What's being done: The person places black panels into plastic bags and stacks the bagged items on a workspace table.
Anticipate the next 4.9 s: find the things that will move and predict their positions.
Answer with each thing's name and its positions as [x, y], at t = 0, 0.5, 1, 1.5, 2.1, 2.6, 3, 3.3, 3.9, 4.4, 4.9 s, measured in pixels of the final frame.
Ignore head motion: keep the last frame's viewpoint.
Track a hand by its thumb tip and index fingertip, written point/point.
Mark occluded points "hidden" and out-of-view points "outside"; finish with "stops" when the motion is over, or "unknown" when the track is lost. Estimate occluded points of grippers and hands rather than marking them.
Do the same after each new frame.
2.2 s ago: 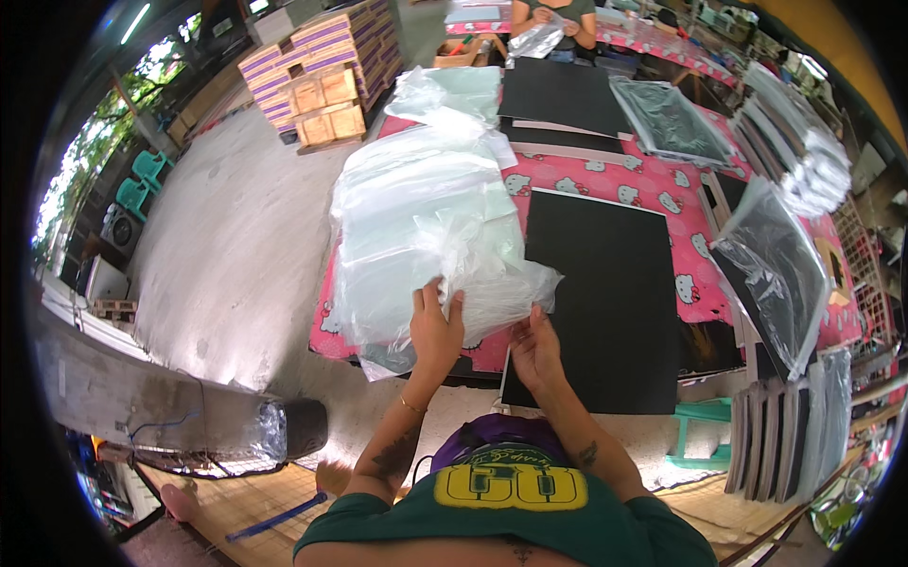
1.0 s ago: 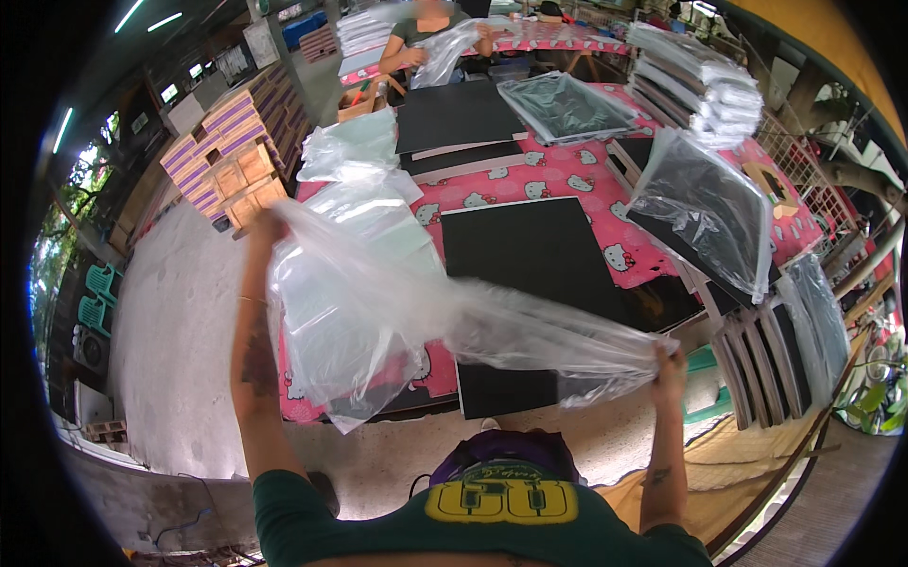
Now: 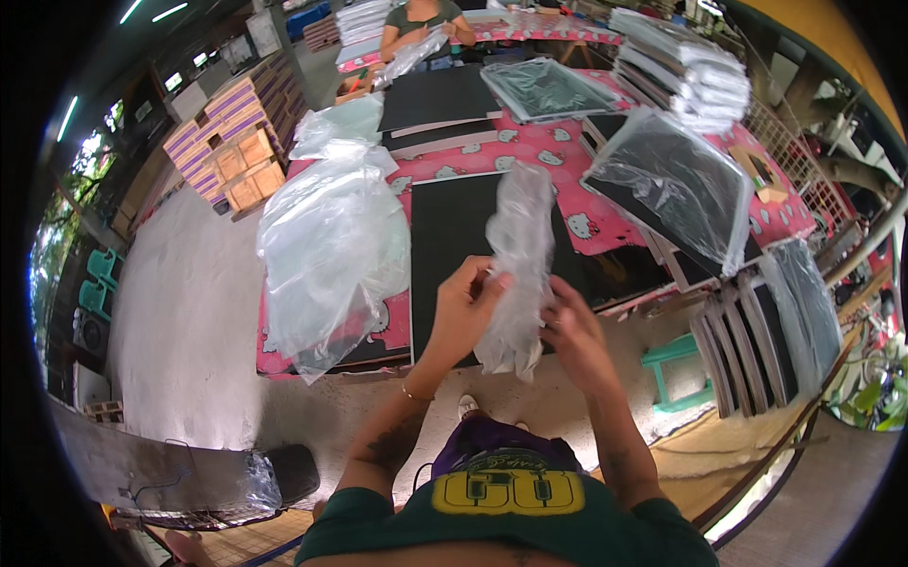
clear plastic bag: [518, 269] [539, 302] [492, 310] [499, 317] [511, 319] [512, 291] [531, 328] [588, 335] [594, 267] [601, 366] [505, 371]
left hand: [496, 273]/[491, 279] [488, 274]/[482, 282] [486, 314]/[477, 313] [453, 297]/[453, 299] [496, 300]/[490, 299] [502, 301]/[496, 302] [508, 294]/[504, 292] [500, 309]/[513, 255] [478, 271]/[476, 250] [422, 349]/[433, 324] [374, 325]/[378, 288]
right hand: [569, 304]/[563, 282] [560, 316]/[562, 305] [537, 313]/[530, 315] [546, 312]/[541, 311] [544, 304]/[540, 302] [527, 318]/[520, 320] [565, 323]/[554, 321] [611, 345]/[608, 334] [659, 318]/[681, 296] [697, 329]/[673, 338] [609, 384]/[595, 388]

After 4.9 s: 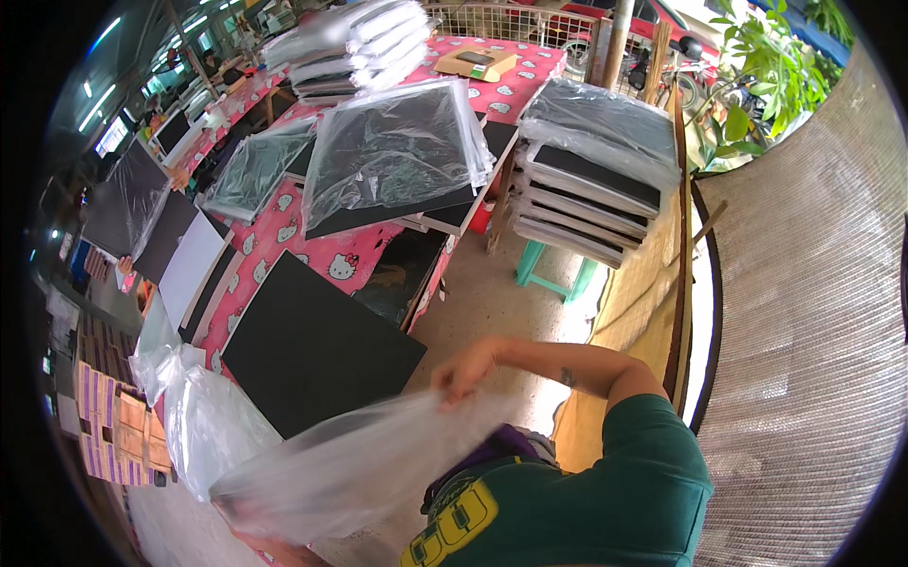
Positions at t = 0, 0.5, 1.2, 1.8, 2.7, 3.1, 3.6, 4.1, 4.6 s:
clear plastic bag: [355, 465] [387, 445] [382, 441] [200, 272] [384, 166] [393, 166] [392, 155] stops
black and white panel: [315, 347] [315, 347] [303, 389] [204, 286] [383, 168] [392, 168] [391, 157] stops
clear plastic bag: hidden hidden hidden hidden hidden hidden hidden [226, 456] [255, 441]
left hand: [262, 513]/[244, 485] [300, 520]/[298, 506] [315, 520]/[304, 511] [194, 422]/[193, 414] [292, 250]/[287, 239] [319, 249]/[307, 236] [304, 257]/[287, 241] [255, 464]/[248, 463] [243, 457]/[231, 458]
right hand: [437, 397]/[437, 402] [455, 391]/[442, 396] [428, 351]/[409, 327] [290, 248]/[282, 246] [431, 174]/[455, 160] [453, 214]/[458, 186] [461, 199]/[465, 178] [322, 331]/[323, 328] [278, 410]/[280, 414]

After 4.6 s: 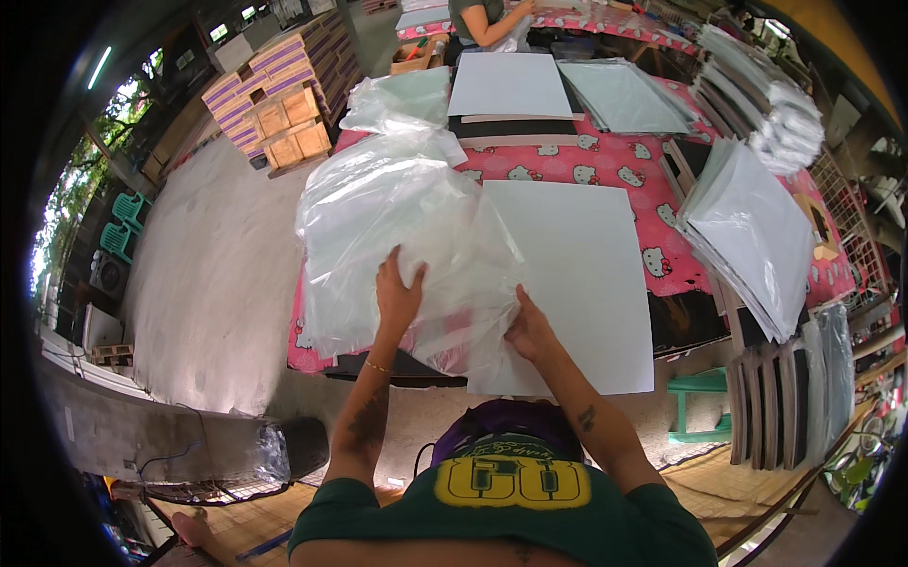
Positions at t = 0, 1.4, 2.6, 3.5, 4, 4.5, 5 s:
clear plastic bag: [454, 276] [669, 329] [791, 400] [836, 516] [810, 470] [607, 459] [596, 420]
left hand: [423, 271]/[407, 256] [395, 230]/[389, 220] [584, 298]/[590, 277] [495, 382]/[498, 368] [559, 438]/[553, 404] [431, 367]/[449, 359] [463, 400]/[461, 367]
right hand: [514, 289]/[504, 288] [723, 330]/[715, 322] [732, 402]/[729, 383] [733, 437]/[728, 411] [787, 368]/[768, 366] [651, 445]/[636, 435] [643, 397]/[654, 370]

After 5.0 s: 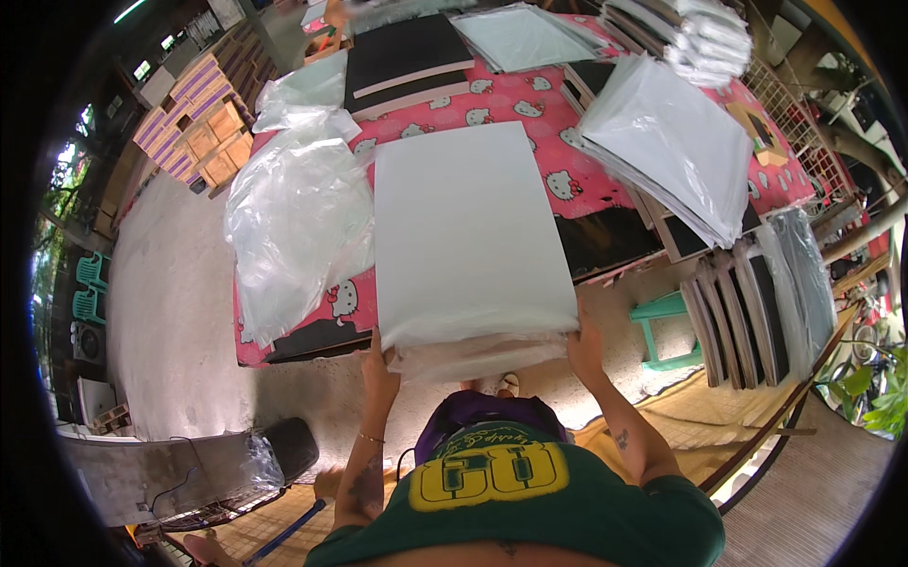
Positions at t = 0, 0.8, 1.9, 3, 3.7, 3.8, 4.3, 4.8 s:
clear plastic bag: [478, 352] [412, 38] [694, 115] [673, 146] stops
black and white panel: [471, 238] [432, 57] [677, 126] [672, 144] stops
clear plastic bag: hidden hidden hidden [287, 243] [402, 231] [391, 233] [447, 232] [463, 181]
left hand: [389, 359]/[376, 326] [308, 147]/[315, 135] [584, 108]/[580, 111] [289, 253]/[276, 249] [368, 204]/[374, 191] [309, 213]/[312, 204] [393, 219]/[384, 176] [370, 125]/[355, 105]
right hand: [575, 328]/[580, 298] [593, 106]/[580, 98] [728, 193]/[740, 194] [538, 219]/[542, 205] [448, 187]/[451, 168] [467, 190]/[476, 190] [486, 218]/[479, 203] [549, 174]/[536, 165]

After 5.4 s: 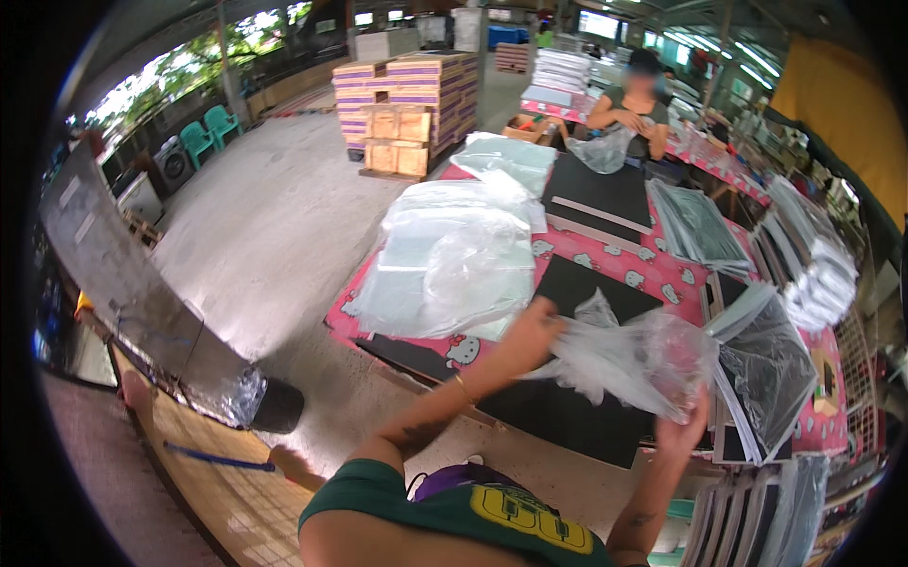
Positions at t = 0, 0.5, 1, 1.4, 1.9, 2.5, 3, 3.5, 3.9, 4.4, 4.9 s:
clear plastic bag: [631, 357] [604, 345] [578, 408] [564, 445] [539, 455] [617, 335] [651, 244] [759, 309] [766, 362] [757, 360] [761, 369]
black and white panel: [575, 369] [575, 369] [575, 369] [575, 369] [600, 361] [638, 331] [652, 247] [764, 308] [770, 361] [758, 360] [761, 371]
clear plastic bag: hidden hidden hidden hidden hidden hidden hidden hidden hidden [482, 269] [513, 297]
left hand: [557, 337]/[559, 329] [519, 307]/[512, 271] [546, 313]/[559, 348] [496, 400]/[498, 406] [464, 412]/[473, 390] [487, 227]/[494, 211] [536, 292]/[537, 295] [678, 295]/[677, 302] [710, 327]/[708, 330] [513, 271]/[509, 251] [506, 260]/[493, 273]
right hand: [689, 392]/[689, 367] [682, 399]/[699, 396] [667, 460]/[662, 450] [673, 473]/[656, 461] [613, 479]/[630, 462] [768, 391]/[773, 359] [668, 377]/[666, 370] [771, 392]/[768, 390] [771, 432]/[784, 427] [741, 423]/[755, 416] [544, 320]/[540, 317]

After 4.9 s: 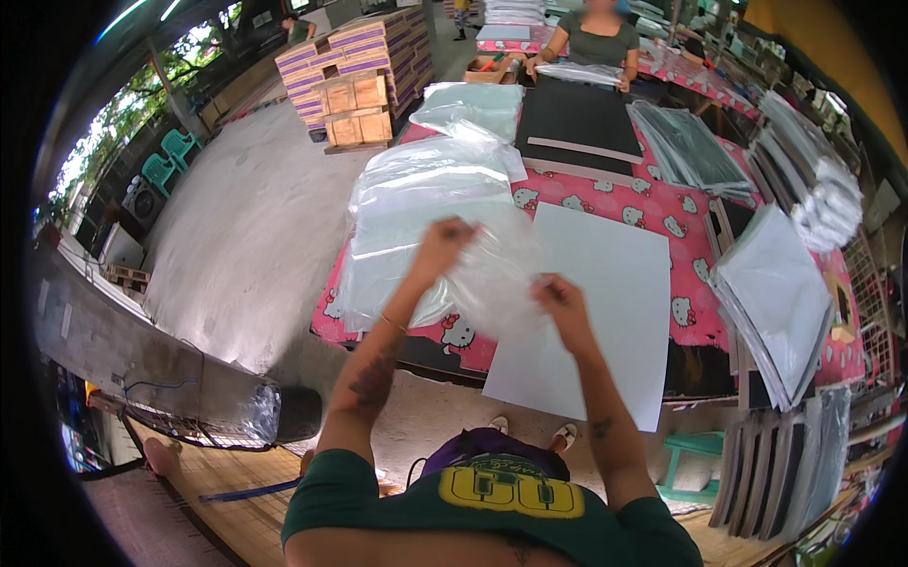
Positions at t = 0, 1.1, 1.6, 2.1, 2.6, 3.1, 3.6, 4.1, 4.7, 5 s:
clear plastic bag: [497, 269] [595, 299] [666, 307] [607, 354] [626, 335] [600, 345] [596, 372] [629, 410] [564, 427] [572, 427]
left hand: [479, 228]/[468, 245] [523, 233]/[519, 242] [631, 368]/[620, 341] [505, 275]/[503, 309] [606, 300]/[601, 234] [483, 318]/[508, 316] [485, 350]/[511, 332] [497, 408]/[511, 390] [475, 397]/[472, 377] [478, 405]/[482, 384]
right hand: [536, 290]/[532, 286] [708, 272]/[697, 273] [749, 261]/[750, 225] [733, 334]/[698, 333] [663, 344]/[639, 322] [716, 362]/[686, 352] [737, 353]/[723, 329] [742, 369]/[716, 365] [649, 441]/[656, 420] [658, 438]/[666, 421]

